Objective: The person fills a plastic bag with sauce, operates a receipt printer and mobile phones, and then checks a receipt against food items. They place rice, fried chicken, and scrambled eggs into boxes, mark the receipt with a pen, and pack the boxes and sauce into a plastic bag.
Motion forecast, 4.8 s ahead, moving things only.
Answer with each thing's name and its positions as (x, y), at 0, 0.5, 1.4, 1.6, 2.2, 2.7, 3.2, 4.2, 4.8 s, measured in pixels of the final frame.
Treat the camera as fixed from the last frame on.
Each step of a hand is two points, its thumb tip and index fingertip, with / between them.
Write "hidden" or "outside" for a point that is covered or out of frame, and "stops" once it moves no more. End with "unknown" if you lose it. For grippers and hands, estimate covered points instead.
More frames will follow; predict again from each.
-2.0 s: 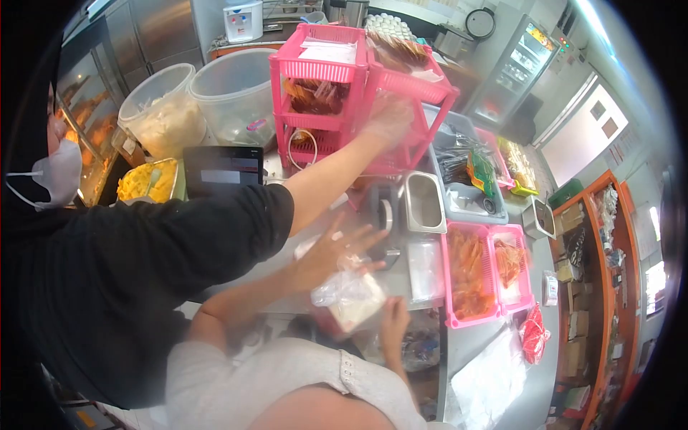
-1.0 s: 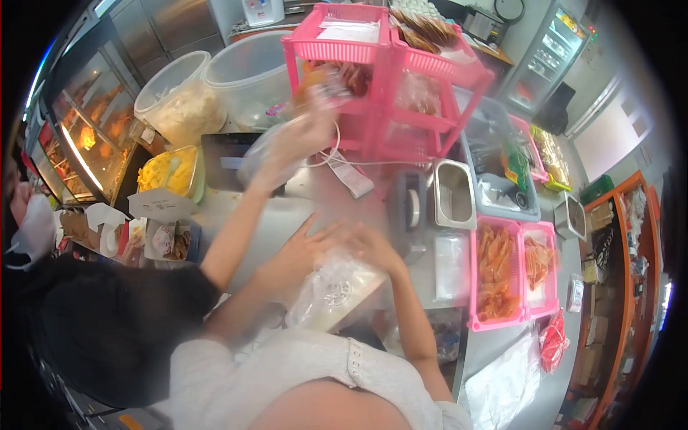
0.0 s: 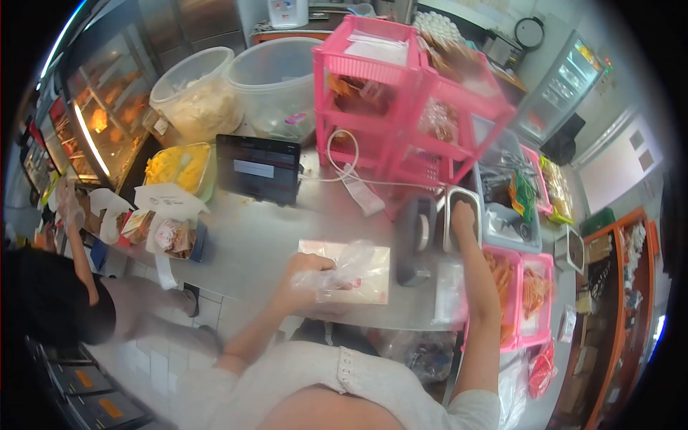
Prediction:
clear plastic bag of meal boxes: (344, 273) (344, 271) (344, 271) (343, 269) (339, 274) (342, 275) (341, 276) (339, 271) (288, 257)
left hand: (345, 284)/(330, 271) (350, 282)/(333, 264) (346, 269)/(335, 266) (345, 272)/(334, 267) (336, 292)/(327, 288) (333, 290)/(322, 287) (334, 289)/(324, 283) (334, 292)/(333, 280) (269, 257)/(265, 255)
right hand: (457, 207)/(456, 209) (457, 205)/(459, 207) (335, 288)/(340, 285) (333, 281)/(338, 285) (354, 292)/(361, 289) (345, 295)/(347, 290) (346, 295)/(348, 291) (346, 286)/(349, 285) (286, 288)/(278, 283)

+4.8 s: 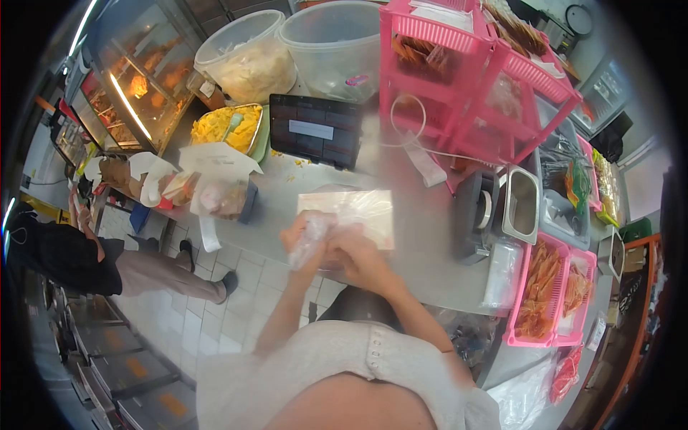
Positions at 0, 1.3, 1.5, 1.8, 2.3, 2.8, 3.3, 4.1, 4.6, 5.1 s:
clear plastic bag of meal boxes: (346, 223) (326, 219) stops
white paper receipt: (426, 163) (447, 283) (450, 294) (457, 274) (464, 286) (446, 286) (450, 295) (461, 295) (462, 295) (395, 308)
left hand: (329, 222)/(325, 219) (461, 262)/(458, 261) (466, 288)/(465, 282) (478, 268)/(473, 265) (469, 279)/(473, 280) (469, 263)/(470, 270) (470, 264)/(473, 268) (472, 264)/(473, 266) (471, 259)/(474, 267) (377, 290)/(391, 279)
right hand: (345, 256)/(339, 250) (435, 317)/(434, 315) (514, 258)/(512, 257) (491, 239)/(487, 243) (453, 333)/(450, 337) (453, 350)/(448, 354) (443, 356)/(437, 360) (443, 351)/(435, 361) (440, 351)/(434, 363) (434, 337)/(435, 341)

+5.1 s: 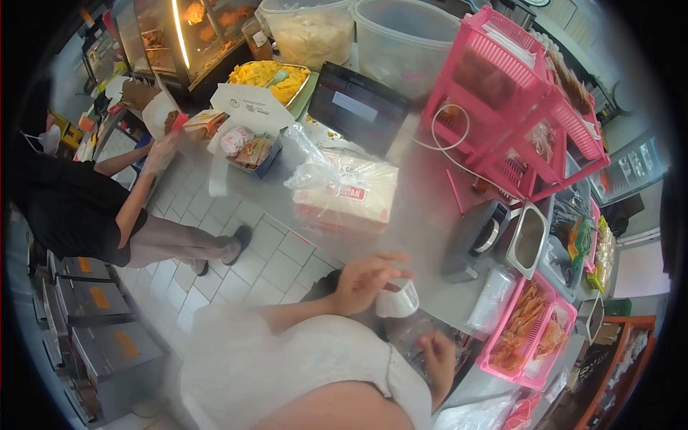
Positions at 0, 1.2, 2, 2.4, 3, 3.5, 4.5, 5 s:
clear plastic bag of meal boxes: (345, 195) (345, 195) (336, 254) outside outside hidden hidden hidden
white paper receipt: (397, 299) (357, 189) (354, 248) outside outside hidden hidden hidden
white paper receipt: (218, 176) (218, 176) (218, 176) (218, 176) (224, 166) (237, 183) (287, 196) (285, 197)
cardboard meal box with rice and chicken: (247, 146) (247, 146) (247, 146) (240, 147) (363, 170) stops
pink pen: (455, 191) (455, 191) (455, 191) (455, 191) (455, 191) (455, 191) (455, 191) (440, 220)
left hand: (391, 274)/(406, 267) (339, 161)/(329, 133) (272, 209)/(270, 198) (274, 166)/(261, 148) (233, 166)/(224, 163) (234, 178)/(226, 168) (290, 210)/(282, 192) (301, 227)/(276, 184)
right hand: (422, 339)/(420, 343) (380, 240)/(391, 253) (340, 274)/(344, 254) outside outside (322, 243)/(328, 232) (432, 210)/(446, 197) (424, 220)/(429, 219)

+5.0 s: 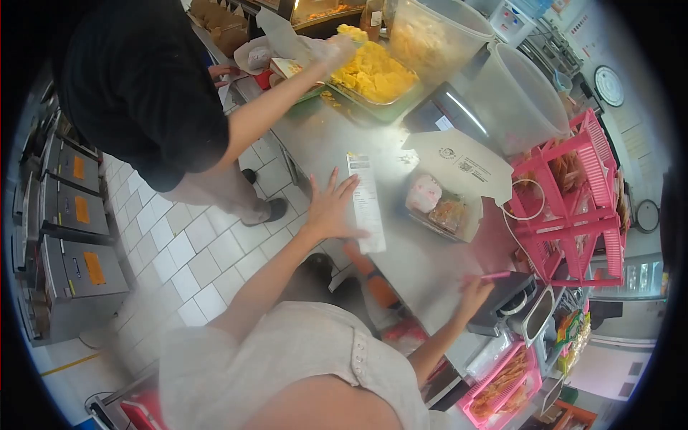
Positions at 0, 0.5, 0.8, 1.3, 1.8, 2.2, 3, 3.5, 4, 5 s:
white paper receipt: (365, 202) (362, 195) (360, 194) (363, 195) (363, 195) (364, 200) (367, 176) (377, 159) stops
cardboard meal box with rice and chicken: (441, 205) (441, 205) (441, 205) (441, 205) (441, 205) (441, 205) (441, 205) (441, 205) (432, 222) (440, 251)
pink pen: (489, 277) (395, 210) (391, 209) (401, 229) (392, 215) (401, 226) (372, 193) (480, 253) (507, 270) (507, 270)
left hand: (365, 236)/(355, 181) (364, 238)/(355, 179) (364, 237)/(354, 179) (364, 238)/(354, 179) (364, 241)/(354, 178) (364, 239)/(353, 178) (362, 225)/(365, 159) (379, 182)/(374, 152) (426, 175)/(425, 170) (468, 188)/(476, 184)
right hand: (476, 273)/(479, 273) (371, 186)/(373, 202) (370, 185)/(376, 202) (386, 198)/(386, 219) (370, 195)/(380, 211) (384, 202)/(390, 221) (367, 207)/(378, 202) (478, 261)/(486, 260) (464, 247)/(474, 245) (511, 239)/(515, 224)

